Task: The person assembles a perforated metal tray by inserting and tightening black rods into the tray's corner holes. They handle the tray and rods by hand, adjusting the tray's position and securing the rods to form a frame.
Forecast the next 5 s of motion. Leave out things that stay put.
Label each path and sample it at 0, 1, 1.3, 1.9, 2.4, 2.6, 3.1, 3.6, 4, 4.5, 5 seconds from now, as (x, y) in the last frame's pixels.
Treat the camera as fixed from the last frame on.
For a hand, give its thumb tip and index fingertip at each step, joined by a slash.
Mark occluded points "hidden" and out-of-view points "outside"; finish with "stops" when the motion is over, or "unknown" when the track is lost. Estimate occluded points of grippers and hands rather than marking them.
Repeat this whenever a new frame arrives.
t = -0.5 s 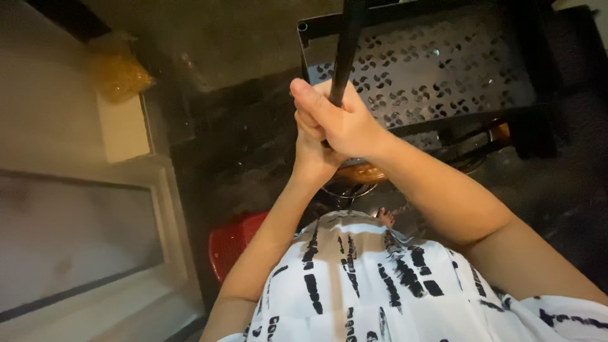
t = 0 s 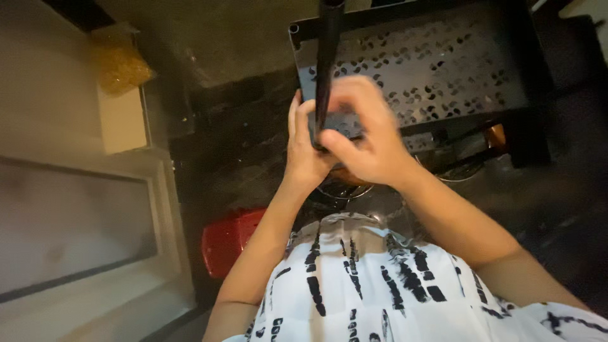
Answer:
black perforated tray rack: (409, 74) (330, 96) (331, 101) (331, 95) (318, 106) (314, 103) (319, 104) (329, 103) (329, 104) (322, 103) (314, 106)
black rod: (326, 66) (349, 140) (395, 138) (506, 103) (509, 79) (500, 47) (478, 6) outside (436, 1) (423, 9) (405, 6)
left hand: (348, 140)/(319, 103) (311, 182)/(256, 146) (254, 100)/(236, 82) (285, 100)/(274, 84) (285, 127)/(255, 115) (295, 135)/(259, 125) (231, 134)/(187, 136) (226, 134)/(217, 99) (228, 142)/(222, 102) (230, 132)/(195, 99) (348, 144)/(344, 114)
right hand: (327, 124)/(341, 110) (386, 101)/(396, 103) (391, 90)/(397, 86) (408, 56)/(409, 48) (433, 157)/(437, 154) (397, 167)/(419, 146) (419, 136)/(437, 94) (439, 112)/(444, 68) (437, 104)/(440, 61) (417, 99)/(423, 64) (481, 110)/(483, 112)

